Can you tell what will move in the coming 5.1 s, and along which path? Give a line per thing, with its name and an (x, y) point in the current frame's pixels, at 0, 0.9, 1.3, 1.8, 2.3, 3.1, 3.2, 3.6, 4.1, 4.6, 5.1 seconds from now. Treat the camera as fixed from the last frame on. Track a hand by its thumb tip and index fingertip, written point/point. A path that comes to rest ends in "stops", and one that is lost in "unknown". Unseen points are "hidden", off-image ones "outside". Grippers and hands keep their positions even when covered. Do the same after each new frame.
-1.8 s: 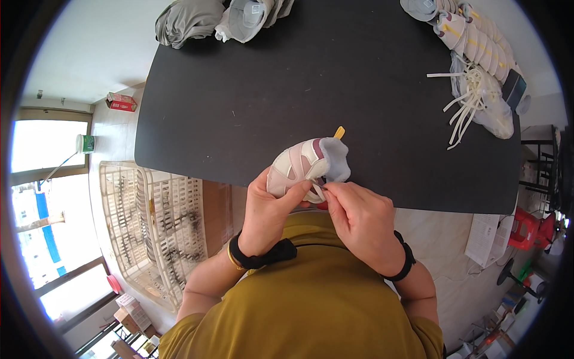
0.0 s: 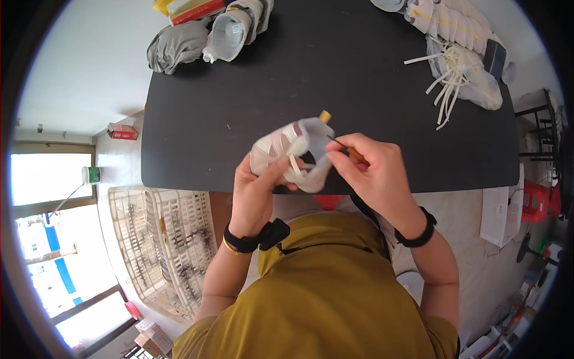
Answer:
white and pink shoe upper: (293, 154) (304, 171) (297, 168) (301, 141) (285, 135) (279, 143) (278, 143) (282, 145) (279, 145) (276, 144) (272, 145)
wooden-handled lacing hook: (350, 151) (333, 161) (340, 167) (324, 181) (308, 175) (306, 163) (312, 160) (319, 150) (321, 155) (312, 157) (301, 174)
left hand: (283, 157)/(286, 143) (303, 175)/(305, 162) (287, 165)/(291, 155) (285, 176)/(282, 162) (272, 160)/(275, 158) (272, 165)/(277, 155) (271, 163)/(275, 152) (280, 167)/(287, 155) (290, 174)/(287, 158) (284, 170)/(281, 158) (285, 171)/(279, 161)
right hand: (333, 155)/(336, 147) (324, 161)/(327, 157) (328, 173)/(330, 168) (309, 178)/(318, 175) (296, 174)/(304, 168) (298, 158)/(300, 149) (302, 156)/(304, 149) (304, 155)/(294, 159) (301, 153)/(297, 156) (299, 161)/(299, 160) (307, 175)/(302, 172)

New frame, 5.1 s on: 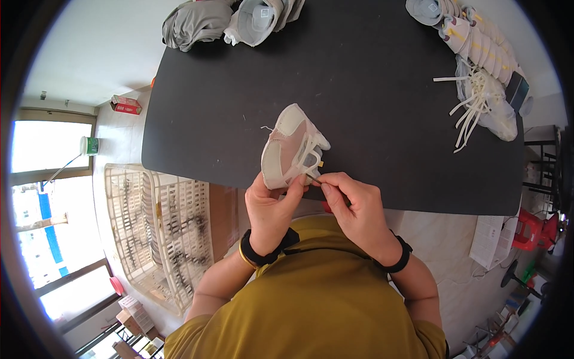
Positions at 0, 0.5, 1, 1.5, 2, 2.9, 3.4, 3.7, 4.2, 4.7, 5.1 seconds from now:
white and pink shoe upper: (292, 148) (302, 152) (296, 140) (302, 140) (313, 149) (312, 153) (318, 152) (354, 186) (336, 158) (336, 162) (336, 165)
wooden-handled lacing hook: (319, 183) hidden hidden hidden (345, 181) (343, 172) (367, 179) (383, 185) (359, 172) (371, 158) (355, 177)
left hand: (302, 177)/(297, 166) (297, 186)/(297, 177) (292, 177)/(298, 168) (295, 170)/(298, 164) (299, 175)/(311, 163) (305, 178)/(313, 168) (302, 179)/(306, 165) (327, 207)/(337, 196) (305, 187)/(326, 160) (325, 161)/(322, 132) (325, 164)/(321, 137)
right hand: (326, 185)/(321, 181) (320, 188)/(315, 198) (309, 176)/(305, 182) (312, 169)/(304, 182) (332, 177)/(324, 173) (334, 171)/(336, 166) (363, 177)/(360, 172) (372, 179)/(364, 162) (357, 179)/(351, 176) (354, 158)/(345, 142) (342, 180)/(340, 170)

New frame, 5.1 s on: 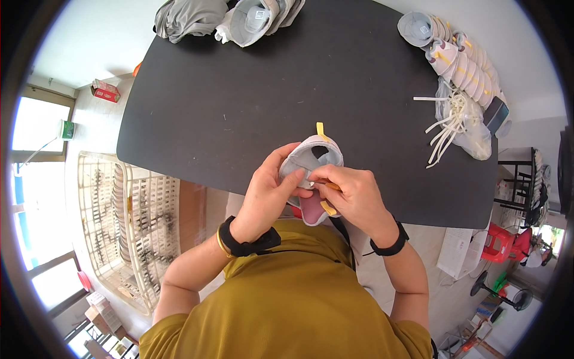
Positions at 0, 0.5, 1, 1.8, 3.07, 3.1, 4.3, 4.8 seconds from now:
white and pink shoe upper: (312, 172) (309, 169) (304, 174) (311, 175) (316, 154) (316, 156) (320, 171) (317, 165)
wooden-handled lacing hook: (330, 185) (329, 183) (328, 175) hidden (355, 163) (356, 167) (363, 152) (340, 180)
left hand: (302, 170)/(299, 144) (299, 173)/(291, 143) (295, 175)/(286, 150) (306, 180)/(305, 166) (317, 168)/(298, 141) (322, 170)/(303, 141) (320, 181)/(322, 165) (320, 176)/(320, 166)
right hand: (317, 187)/(315, 177) (314, 183)/(314, 176) (329, 180)/(334, 180) (325, 188)/(319, 169) (333, 169)/(360, 143) (332, 172)/(358, 144) (349, 153)/(362, 132) (342, 198)/(340, 184)

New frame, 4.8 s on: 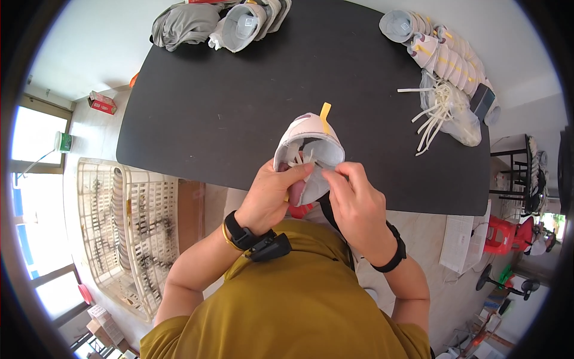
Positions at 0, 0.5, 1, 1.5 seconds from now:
right hand: (334, 186)/(330, 172) (334, 183)/(329, 170) (333, 166)/(328, 146) (332, 166)/(323, 146)

